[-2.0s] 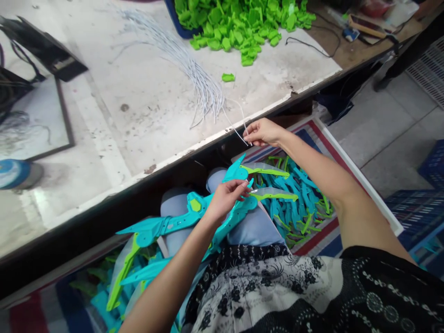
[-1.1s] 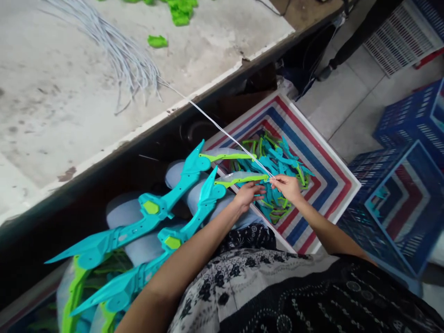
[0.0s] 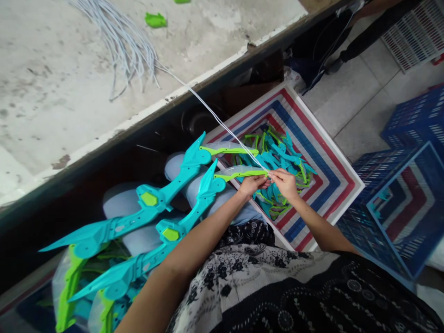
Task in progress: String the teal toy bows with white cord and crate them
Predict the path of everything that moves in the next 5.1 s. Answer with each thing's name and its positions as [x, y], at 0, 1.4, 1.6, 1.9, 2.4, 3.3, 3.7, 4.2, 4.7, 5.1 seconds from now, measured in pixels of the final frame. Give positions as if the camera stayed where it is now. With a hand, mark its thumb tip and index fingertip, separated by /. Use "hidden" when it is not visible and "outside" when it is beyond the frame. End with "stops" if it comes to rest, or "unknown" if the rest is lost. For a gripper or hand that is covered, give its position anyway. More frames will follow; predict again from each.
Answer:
teal and green toy bow: [148, 201] [148, 201] [148, 201] [148, 201] [148, 201] [147, 200] [139, 204] [155, 193] [139, 205] [136, 208]
teal and green toy bow: [171, 235] [178, 235] [178, 235] [180, 237] [183, 232] stops
white cord: [216, 118] hidden [194, 242] stops
white cord: [212, 112] [220, 116] [218, 116] [237, 106] [247, 141] [213, 165] [118, 229] [51, 280] [3, 326] [49, 287]
right hand: [269, 173]/[266, 173] [272, 171]/[270, 173] [275, 157]/[272, 157] [263, 153]/[262, 156] [259, 153]/[257, 156] [254, 153]/[260, 133] [248, 147]/[249, 136] [127, 237]/[107, 231] [124, 226]/[122, 220] [126, 222]/[125, 217]

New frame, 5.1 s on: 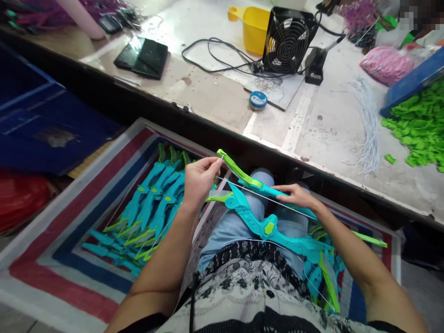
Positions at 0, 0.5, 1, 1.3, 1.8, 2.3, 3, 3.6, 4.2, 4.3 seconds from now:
teal and green toy bow: [288, 198] [292, 202] [290, 206] [284, 207] [289, 206] [294, 205] [295, 208] stops
white cord: [274, 201] [274, 201] [274, 206] [268, 206] [267, 200] [285, 221] [290, 239] stops
left hand: [223, 160]/[224, 163] [223, 157]/[224, 161] [223, 161]/[218, 157] [224, 165]/[218, 160] [226, 164]/[222, 163] [224, 151]/[225, 153] [220, 159]/[218, 161] [228, 167]/[226, 164] [231, 166]/[227, 169] [231, 169]/[230, 168]
right hand: [277, 197]/[269, 189] [277, 197]/[270, 188] [274, 199]/[270, 189] [227, 164]/[219, 160] [234, 143]/[236, 146] [221, 163]/[221, 168] [221, 158]/[213, 154] [224, 161]/[221, 163] [230, 162]/[230, 166] [230, 165]/[230, 168]

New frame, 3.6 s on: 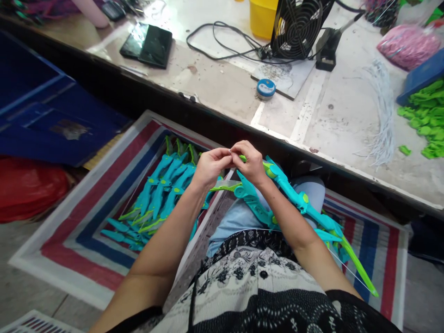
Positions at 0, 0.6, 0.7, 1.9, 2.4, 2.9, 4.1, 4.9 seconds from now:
teal and green toy bow: [273, 219] [273, 219] [273, 219] [275, 221] [272, 225] [277, 232] [279, 243] [278, 243]
white cord: [266, 229] [266, 229] [266, 229] [266, 229] [269, 234] [271, 274] [236, 243] [236, 241]
white cord: [305, 231] [302, 230] [302, 230] [276, 224] stops
left hand: [237, 158]/[234, 155] [239, 157]/[235, 160] [239, 160]/[238, 159] [243, 219]/[242, 218] [249, 237]/[248, 243] [244, 230]/[236, 250] [199, 182]/[199, 181] [201, 181]/[200, 180]
right hand: [232, 152]/[229, 154] [238, 153]/[238, 157] [238, 156]/[238, 159] [234, 191]/[228, 191] [228, 191]/[223, 182] [229, 195]/[220, 185] [235, 202]/[226, 189] [234, 202]/[226, 189]

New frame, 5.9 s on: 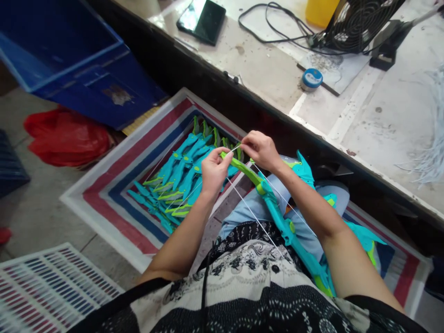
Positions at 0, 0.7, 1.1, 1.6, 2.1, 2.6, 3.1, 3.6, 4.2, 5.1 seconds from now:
teal and green toy bow: [329, 203] [329, 203] [329, 203] [329, 203] [329, 203] [329, 203] [329, 203] [328, 212] [309, 213] [193, 174]
teal and green toy bow: [289, 229] [282, 228] [284, 223] [285, 221] [289, 228] [286, 231] [286, 233] [294, 229] [290, 214] [182, 184]
white cord: [258, 222] [271, 225] [278, 224] [284, 226] [275, 227] [269, 232] [269, 234] [276, 232] [312, 192] [170, 171]
white cord: [295, 211] [295, 211] [295, 211] [295, 211] [295, 211] [295, 211] [295, 211] [304, 220] [331, 197] [178, 160]
left hand: [232, 152]/[231, 152] [228, 140]/[226, 142] [239, 140]/[236, 143] [237, 140]/[234, 144] [246, 149]/[240, 151] [240, 158]/[243, 158] [234, 163]/[238, 155] [287, 218]/[292, 218] [283, 202]/[297, 191] [180, 187]/[178, 179]
right hand: [239, 144]/[242, 148] [232, 152]/[230, 156] [237, 142]/[231, 142] [239, 142]/[233, 143] [245, 146]/[240, 149] [242, 159]/[236, 158] [250, 161]/[246, 163] [310, 200]/[314, 185] [309, 192]/[308, 191] [380, 194]/[379, 187]

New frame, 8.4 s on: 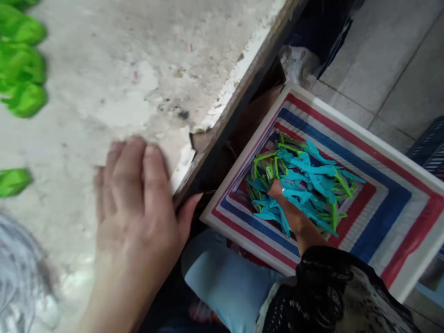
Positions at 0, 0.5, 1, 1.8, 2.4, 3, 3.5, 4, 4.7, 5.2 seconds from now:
teal and green toy bow: [297, 192] outside outside outside outside outside outside outside outside outside
small green plastic cap: [14, 181] [14, 181] [14, 181] [14, 181] [14, 181] outside outside outside outside outside
left hand: [205, 203]/[158, 142] outside/[205, 325] outside outside outside outside outside outside outside outside
right hand: [270, 190]/[274, 179] outside/[247, 292] outside outside outside outside outside outside outside/[236, 326] outside

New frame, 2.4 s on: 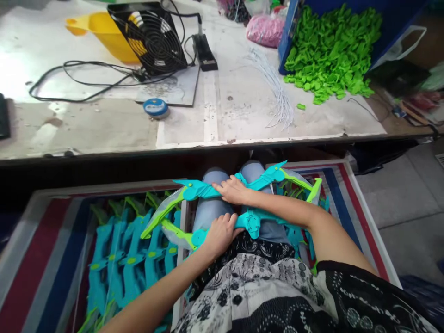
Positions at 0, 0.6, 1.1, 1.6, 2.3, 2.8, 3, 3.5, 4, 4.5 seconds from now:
teal and green toy bow: [238, 186] [244, 183] [244, 183] [244, 183] [244, 183] [245, 182] [242, 176] [251, 176] [252, 180] [247, 184]
teal and green toy bow: [250, 223] [254, 223] [254, 215] [252, 216] [254, 215] [253, 218] [253, 230] [256, 224] stops
small green plastic cap: [300, 106] [298, 107] [279, 168] [256, 219] [255, 220] [254, 221] [254, 233] [257, 226] stops
small green plastic cap: hidden hidden hidden hidden hidden hidden [321, 97] [317, 99] [264, 166] [248, 184]
left hand: [240, 227]/[235, 220] [251, 222]/[248, 220] [253, 213]/[248, 214] [258, 211]/[250, 216] [258, 217]/[250, 216] [238, 189]/[244, 180] [241, 184]/[241, 179] [250, 177]/[239, 187] [251, 183]/[245, 186] [248, 186]/[247, 187]
right hand: [223, 193]/[213, 183] [301, 103]/[302, 105] [275, 168]/[277, 167] [256, 222]/[255, 219] [253, 222]/[262, 208] [252, 232]/[259, 213] [255, 240]/[261, 222] [318, 100]/[317, 102] [267, 164]/[263, 164] [248, 185]/[244, 183]

